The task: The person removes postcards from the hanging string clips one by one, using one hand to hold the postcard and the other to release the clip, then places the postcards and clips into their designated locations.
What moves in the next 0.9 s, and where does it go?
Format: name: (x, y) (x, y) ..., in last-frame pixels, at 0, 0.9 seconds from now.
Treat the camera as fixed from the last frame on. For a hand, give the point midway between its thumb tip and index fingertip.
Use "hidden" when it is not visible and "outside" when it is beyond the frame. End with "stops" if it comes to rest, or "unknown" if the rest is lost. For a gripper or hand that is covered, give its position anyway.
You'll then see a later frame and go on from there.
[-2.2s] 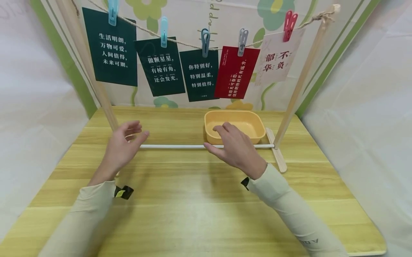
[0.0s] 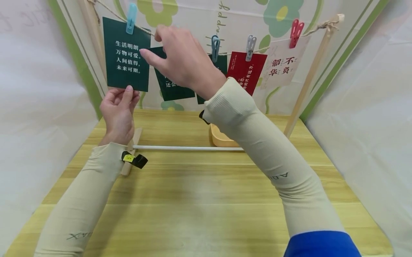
right hand: (147, 44) outside

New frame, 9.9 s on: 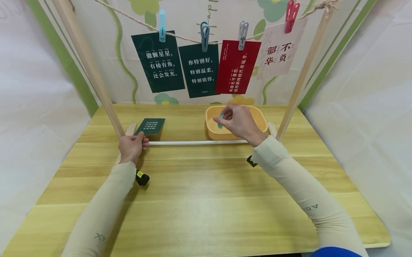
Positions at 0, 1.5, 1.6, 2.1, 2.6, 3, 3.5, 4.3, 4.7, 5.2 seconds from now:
light blue clothespin: (220, 121) (228, 124) (228, 125) (229, 127) (221, 131) stops
left hand: (142, 134) (146, 133) (147, 134) (151, 133) (154, 131) (155, 128) (156, 126) (158, 121) (159, 118) (160, 117)
right hand: (218, 118) (227, 121) (227, 122) (227, 126) (225, 124) (224, 122) (220, 123) (218, 123) (214, 124) (211, 126)

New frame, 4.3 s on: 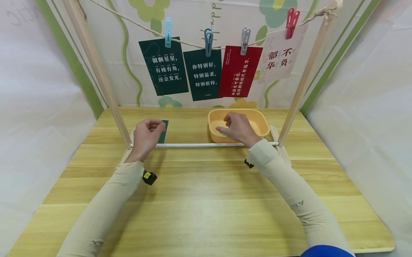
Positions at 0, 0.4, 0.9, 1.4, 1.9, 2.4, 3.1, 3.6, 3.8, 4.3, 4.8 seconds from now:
left hand: (162, 123) (163, 120) (164, 119) (164, 114) (164, 111) (161, 105) (159, 97) (158, 93) (156, 94) (154, 94) (154, 97)
right hand: (220, 125) (217, 127) (213, 128) (209, 126) (207, 123) (204, 121) (202, 114) (199, 107) (198, 103) (195, 95) (193, 87)

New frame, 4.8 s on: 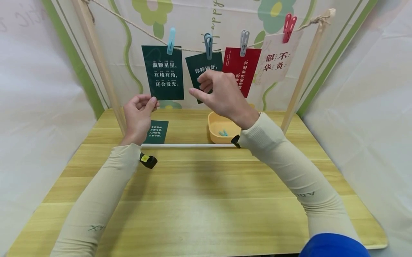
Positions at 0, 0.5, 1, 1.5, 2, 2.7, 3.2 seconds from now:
right hand: (193, 86) (187, 74) (180, 61) (176, 49) (173, 41) (166, 35) (168, 33)

